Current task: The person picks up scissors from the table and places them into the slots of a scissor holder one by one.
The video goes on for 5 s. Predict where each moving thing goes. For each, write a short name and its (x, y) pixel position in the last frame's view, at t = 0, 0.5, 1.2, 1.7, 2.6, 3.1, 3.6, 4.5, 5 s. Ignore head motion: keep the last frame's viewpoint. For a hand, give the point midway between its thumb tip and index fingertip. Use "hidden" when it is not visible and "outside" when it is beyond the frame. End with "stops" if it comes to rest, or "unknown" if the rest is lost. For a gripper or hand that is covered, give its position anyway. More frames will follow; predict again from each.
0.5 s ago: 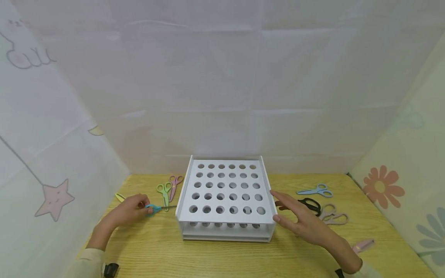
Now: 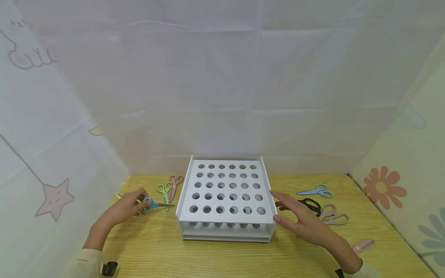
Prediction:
teal-handled scissors: (154, 205) (151, 199) (145, 185) (157, 187) (185, 196) (188, 201) (191, 205) stops
left hand: (153, 204) (152, 195) (144, 179) (155, 182) (188, 191) (193, 198) (199, 204) stops

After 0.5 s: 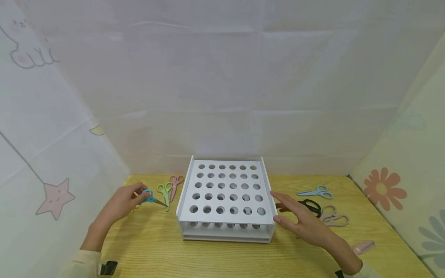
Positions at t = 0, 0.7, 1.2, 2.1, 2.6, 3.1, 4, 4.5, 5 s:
teal-handled scissors: (152, 198) (146, 185) (158, 187) (186, 196) (188, 201) (192, 205) stops
left hand: (153, 195) (145, 179) (156, 182) (188, 191) (193, 198) (199, 204) (200, 203) (200, 203) (173, 183)

